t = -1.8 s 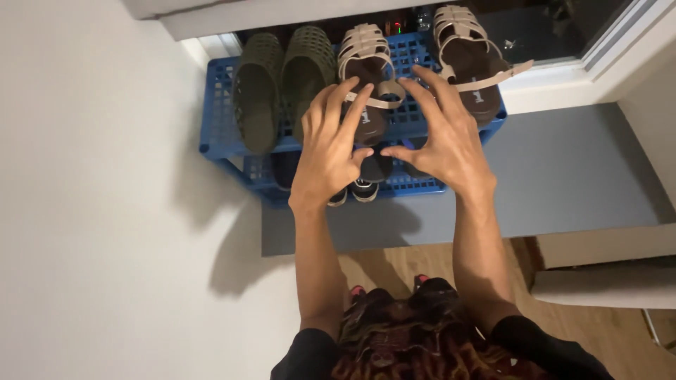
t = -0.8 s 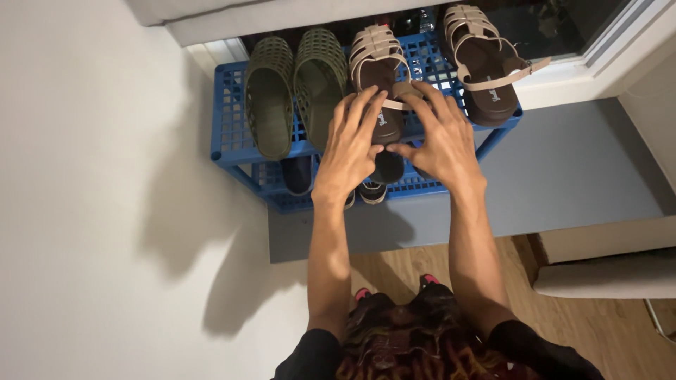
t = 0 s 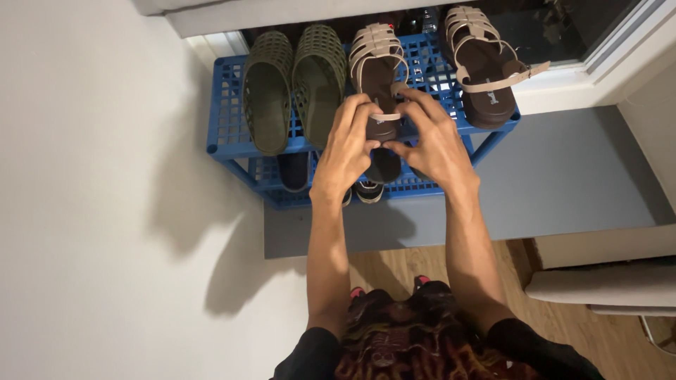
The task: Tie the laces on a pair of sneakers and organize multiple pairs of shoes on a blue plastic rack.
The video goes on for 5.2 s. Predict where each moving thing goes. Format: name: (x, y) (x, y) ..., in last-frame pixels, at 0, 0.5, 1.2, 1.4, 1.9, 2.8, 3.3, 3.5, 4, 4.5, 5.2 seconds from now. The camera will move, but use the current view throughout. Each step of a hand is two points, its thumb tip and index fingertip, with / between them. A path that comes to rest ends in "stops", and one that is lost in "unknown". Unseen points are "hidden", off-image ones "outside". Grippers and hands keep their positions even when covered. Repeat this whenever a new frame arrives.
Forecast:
beige strappy sandal: (379, 80) (381, 80) (387, 66) (389, 58) (394, 52) (402, 60) (403, 61) (405, 61) (405, 67) (405, 72) (384, 79)
left hand: (377, 148)/(379, 111) (379, 145)/(377, 114) (382, 137)/(383, 109) (385, 133)/(385, 105) (390, 130)/(390, 100) (402, 133)/(401, 105) (404, 132)/(401, 105) (404, 132)/(402, 106) (405, 132)/(403, 106) (404, 132)/(402, 108) (397, 140)/(392, 86)
right hand: (388, 149)/(396, 113) (391, 147)/(396, 113) (395, 137)/(400, 105) (398, 133)/(405, 101) (403, 131)/(408, 97) (413, 133)/(416, 102) (416, 133)/(418, 102) (416, 133)/(418, 102) (417, 134)/(418, 104) (418, 135)/(417, 106) (413, 136)/(415, 91)

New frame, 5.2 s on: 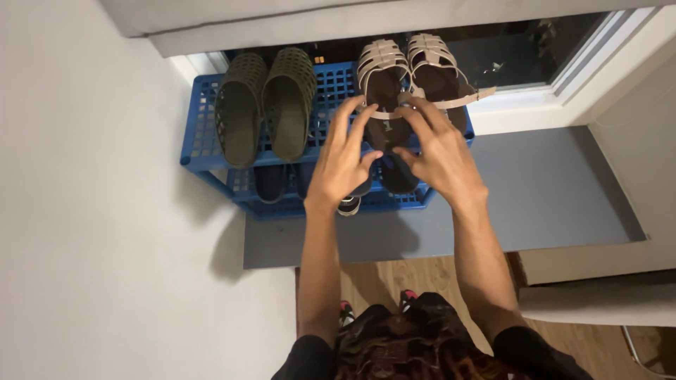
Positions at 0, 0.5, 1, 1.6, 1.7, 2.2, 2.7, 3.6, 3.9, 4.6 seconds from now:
olive green perforated clog: (240, 109) (240, 109) (240, 109) (240, 109) (240, 109) (240, 109) (240, 109) (240, 109) (240, 109) (128, 138)
left hand: (381, 158)/(375, 106) (364, 169)/(348, 121) (344, 188)/(328, 141) (250, 200)/(222, 154) (240, 200)/(213, 153) (191, 194)/(166, 167) (184, 177)/(171, 157) (187, 134)/(174, 114) (189, 125)/(180, 111) (192, 123)/(191, 114)
right hand: (396, 155)/(397, 112) (369, 157)/(381, 110) (352, 184)/(357, 129) (268, 194)/(269, 138) (258, 193)/(259, 139) (234, 186)/(238, 155) (246, 172)/(246, 153) (230, 128)/(228, 111) (225, 121)/(228, 106) (229, 115)/(234, 107)

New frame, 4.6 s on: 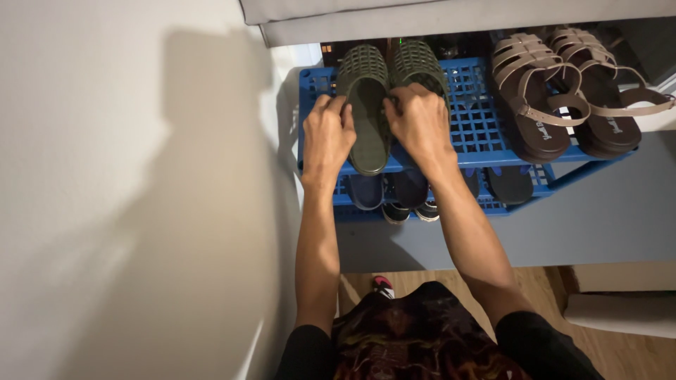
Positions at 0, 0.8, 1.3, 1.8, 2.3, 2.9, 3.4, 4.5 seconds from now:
olive green perforated clog: (365, 108) (353, 106) (331, 99) (320, 97) (317, 99) (315, 100) (314, 101) (323, 101)
left hand: (347, 106)/(343, 98) (326, 98)/(325, 87) (302, 93)/(301, 84) (289, 91)/(290, 82) (286, 92)/(287, 84) (286, 97)/(286, 87) (286, 101)/(285, 89) (324, 101)/(313, 85)
right hand: (388, 101)/(393, 94) (377, 94)/(384, 89) (356, 91)/(361, 87) (344, 91)/(350, 85) (340, 93)/(346, 88) (338, 93)/(343, 90) (336, 95)/(341, 90) (351, 99)/(357, 90)

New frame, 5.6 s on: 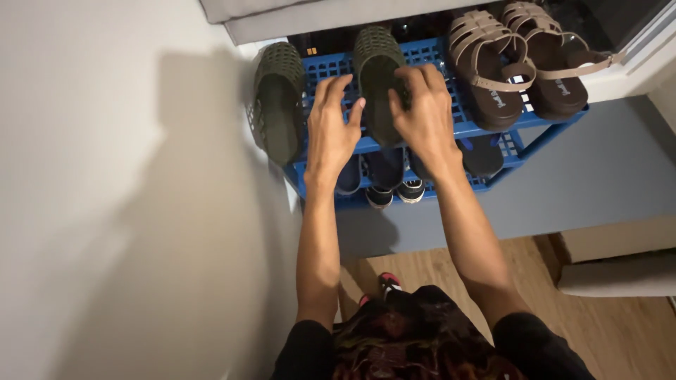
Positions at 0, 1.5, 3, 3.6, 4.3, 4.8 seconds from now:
olive green perforated clog: (381, 85) (387, 91) (368, 86) (360, 86) stops
left hand: (361, 101)/(349, 76) (365, 88)/(366, 71) (339, 84)/(338, 64) (331, 85)/(328, 72) (328, 87)/(326, 77) (327, 89)/(326, 79)
right hand: (393, 93)/(399, 72) (412, 81)/(410, 68) (396, 73)/(390, 61) (388, 73)/(382, 61) (383, 74)/(376, 62) (382, 76)/(375, 63)

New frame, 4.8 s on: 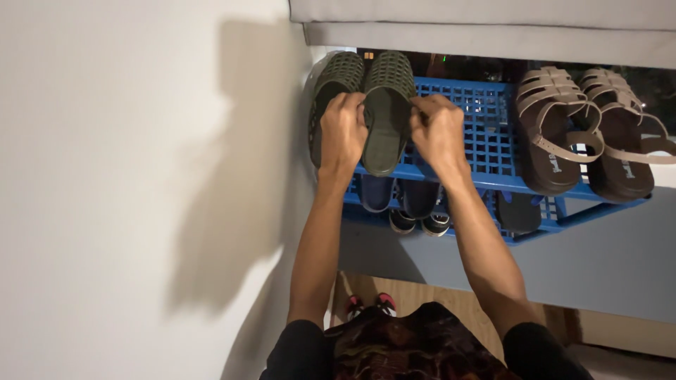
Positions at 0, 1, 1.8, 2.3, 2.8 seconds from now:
left hand: (359, 106)/(361, 96) (370, 115)/(366, 99) (379, 165)/(364, 136) stops
right hand: (416, 110)/(412, 96) (406, 117)/(412, 100) (391, 158)/(407, 110) stops

